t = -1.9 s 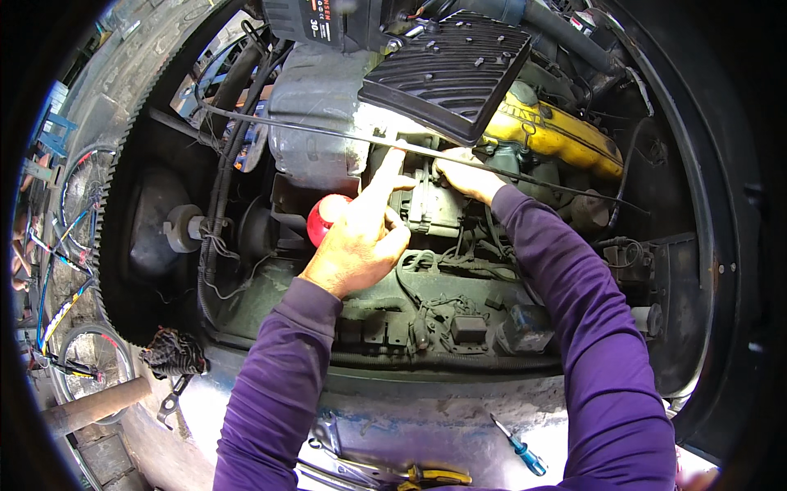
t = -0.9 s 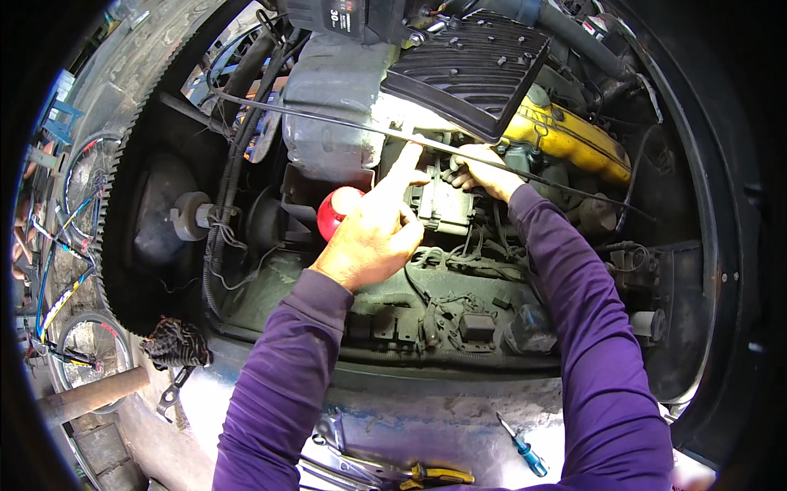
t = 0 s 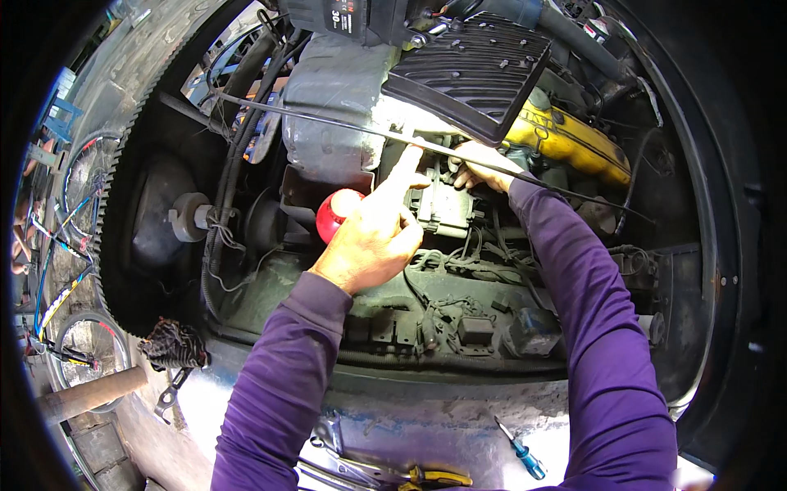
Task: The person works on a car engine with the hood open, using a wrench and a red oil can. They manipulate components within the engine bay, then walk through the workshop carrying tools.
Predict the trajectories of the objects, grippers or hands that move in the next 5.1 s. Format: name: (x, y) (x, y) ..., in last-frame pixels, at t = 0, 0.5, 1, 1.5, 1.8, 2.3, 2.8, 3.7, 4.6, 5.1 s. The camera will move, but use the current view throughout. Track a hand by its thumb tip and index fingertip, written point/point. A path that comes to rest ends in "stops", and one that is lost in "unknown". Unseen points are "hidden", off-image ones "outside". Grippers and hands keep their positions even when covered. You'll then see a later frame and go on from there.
left hand: (405, 238)/(402, 223) (400, 233)/(403, 222) (400, 240)/(401, 223) (402, 244)/(400, 230) (402, 240)/(398, 227) (408, 225)/(418, 197) (405, 240)/(402, 223) (403, 236)/(400, 225) (414, 232)/(412, 212) (402, 241)/(397, 227)
right hand: (454, 151)/(452, 165) (440, 199)/(440, 192) (454, 157)/(453, 170) (455, 154)/(450, 167) (449, 168)/(449, 176) (458, 182)/(459, 182) (446, 206)/(443, 195) (440, 201)/(440, 184) (458, 149)/(451, 163) (451, 193)/(450, 188)

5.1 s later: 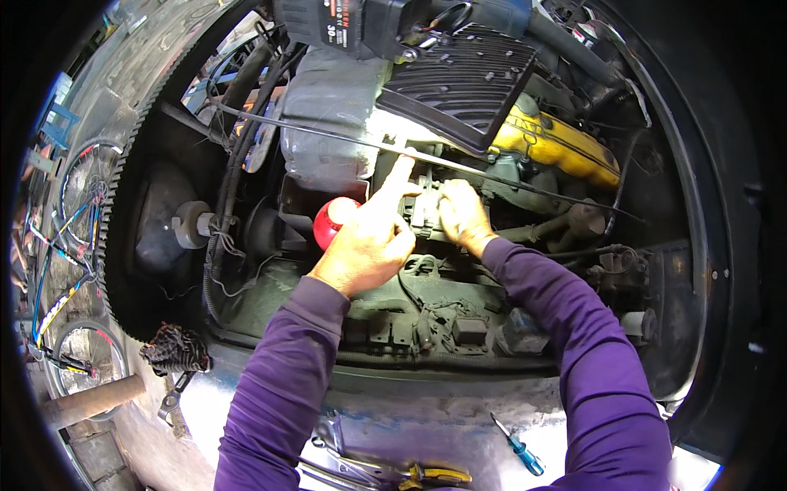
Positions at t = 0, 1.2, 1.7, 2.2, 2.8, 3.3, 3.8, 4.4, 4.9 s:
long silver combination wrench: (450, 217) hidden (463, 208) hidden hidden (471, 210) hidden hidden (456, 218)
left hand: (396, 246)/(392, 233) (400, 246)/(394, 236) (397, 250)/(392, 235) (399, 246)/(393, 234) (399, 234)/(413, 208) (399, 251)/(392, 236) (402, 234)/(410, 202) (400, 226)/(422, 200) (399, 244)/(395, 233)
right hand: (443, 200)/(442, 194) (448, 162)/(444, 173) (446, 196)/(446, 194) (439, 199)/(439, 192) (440, 173)/(445, 184) (450, 200)/(452, 196) (437, 199)/(440, 197) (452, 156)/(448, 173) (442, 209)/(442, 200)

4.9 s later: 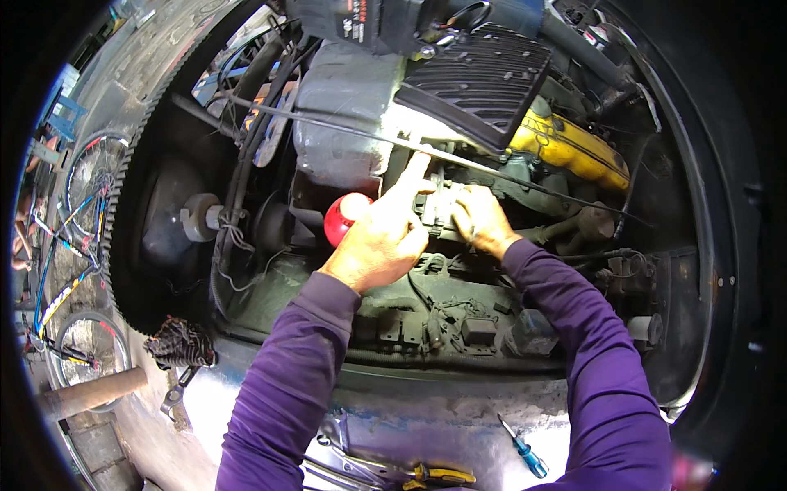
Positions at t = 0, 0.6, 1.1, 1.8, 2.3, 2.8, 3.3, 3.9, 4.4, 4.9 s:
long silver combination wrench: (466, 217) hidden hidden (473, 207) (457, 412) (423, 442) stops
left hand: (411, 242)/(407, 230) (410, 235)/(409, 228) (412, 231)/(432, 202) (409, 245)/(406, 230) (418, 220)/(432, 157) (418, 216)/(428, 206) (419, 216)/(434, 154) (414, 229)/(422, 199) (414, 228)/(422, 200) (417, 221)/(434, 155)
right hand: (453, 208)/(453, 199) (451, 184)/(451, 186) (462, 173)/(464, 184) (458, 205)/(464, 198) (466, 408)/(471, 401) (467, 344)/(475, 329) (450, 170)/(450, 193) (450, 176)/(451, 187) stops

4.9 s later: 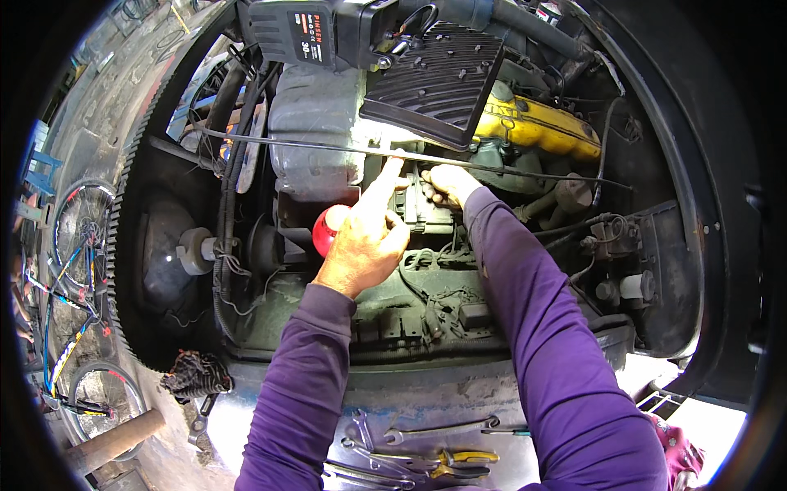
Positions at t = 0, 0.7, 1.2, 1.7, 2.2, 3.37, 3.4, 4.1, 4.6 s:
long metal socket: hidden hidden hidden hidden (404, 393) hidden hidden (583, 373) hidden
left hand: (399, 222)/(405, 158) (392, 230)/(399, 213) (397, 221)/(401, 158) (416, 226)/(413, 202) (427, 206)/(421, 152) (415, 210)/(416, 158) (411, 210)/(411, 158) (390, 216)/(384, 171) (386, 240)/(384, 209)
right hand: (423, 174)/(422, 181) (423, 176)/(422, 183) (428, 179)/(431, 181) (454, 210)/(438, 202) (401, 404)/(385, 388) (585, 361)/(584, 355) (586, 362)/(584, 354) (583, 377)/(579, 358) (587, 392)/(578, 366)

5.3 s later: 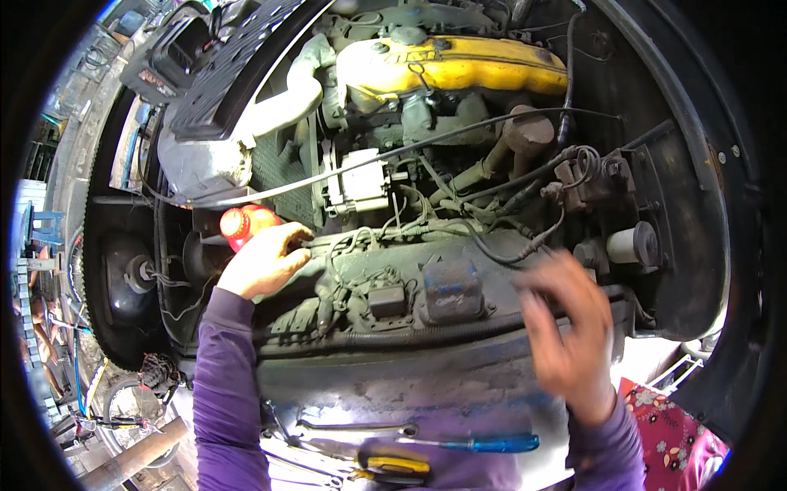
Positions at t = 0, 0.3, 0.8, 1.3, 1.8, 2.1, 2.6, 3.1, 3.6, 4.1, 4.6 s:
yellow-handled long-nose pliers: (364, 463) (364, 463) (364, 463) (364, 463) (364, 463) (364, 463) (364, 463) (364, 463) (364, 457) (443, 405) (435, 416)
blue-handled screwdriver: (480, 443) (480, 443) (480, 443) (480, 443) (480, 443) (480, 443) (480, 443) (480, 443) (480, 443) (473, 427) (456, 435)
small silver wrench: (291, 426) (291, 426) (291, 426) (291, 426) (291, 426) (291, 426) (291, 426) (291, 426) (291, 426) (312, 428) (302, 427)
slim silver combination wrench: (311, 454) (311, 454) (311, 454) (311, 454) (311, 454) (311, 454) (311, 454) (311, 454) (311, 454) (329, 446) (325, 435)
medium silver combination wrench: (302, 467) (302, 467) (302, 467) (302, 467) (302, 467) (302, 467) (302, 467) (302, 467) (302, 467) (317, 475) (305, 485)
thin silver combination wrench: (303, 488) (303, 488) (303, 488) (303, 488) (303, 488) (303, 488) (303, 488) (303, 488) (303, 488) (339, 490) (318, 486)
long metal socket: hidden hidden hidden (397, 182) (394, 184) (400, 183) (420, 277) (454, 482) hidden hidden hidden
left hand: (306, 255)/(308, 239) (302, 256)/(303, 234) (296, 260)/(300, 234) (296, 263)/(302, 230) (300, 264)/(306, 230) (304, 265)/(310, 231) (312, 244)/(315, 215) (269, 437)/(253, 421) (306, 471)/(266, 448) (353, 463)/(306, 428) (338, 462)/(285, 435)
right hand: (524, 305)/(520, 286) (429, 207)/(423, 204) (425, 202)/(424, 200) (412, 192)/(407, 188) (392, 191)/(399, 190) (397, 189)/(401, 188) (459, 195)/(461, 185) (445, 475)/(444, 471) (396, 467)/(385, 450) (478, 418)/(475, 397) (465, 435)/(463, 419)

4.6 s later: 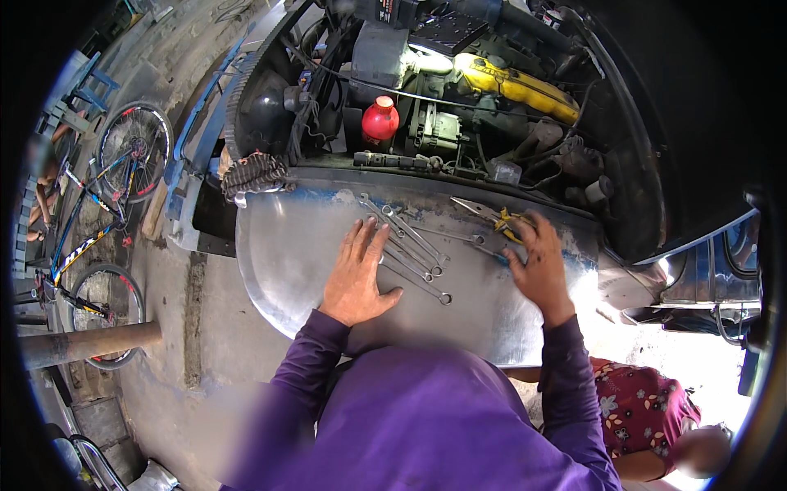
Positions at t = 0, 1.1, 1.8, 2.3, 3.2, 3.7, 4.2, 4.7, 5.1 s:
blue-handled screwdriver: (502, 257) (516, 266) stops
thick shiny combination wrench: hidden (573, 219) (531, 196) (434, 232) (420, 243) (453, 245) stops
long metal socket: hidden hidden hidden hidden hidden (505, 188) (473, 165) (461, 157) hidden
left hand: (396, 289)/(384, 225) (390, 229)/(376, 194) (371, 200)/(373, 181) (361, 259)/(359, 238) (444, 263)/(448, 260) (498, 205)/(490, 180) (330, 166)/(319, 148) (331, 171)/(314, 154) (332, 171)/(315, 153)
right hand: (510, 254)/(515, 224) (547, 207)/(537, 207) (511, 211)/(509, 207) (450, 252)/(462, 249) (453, 302)/(455, 278) (549, 178)/(542, 199) (481, 156)/(483, 162) (460, 158)/(459, 160) (463, 154)/(461, 158)

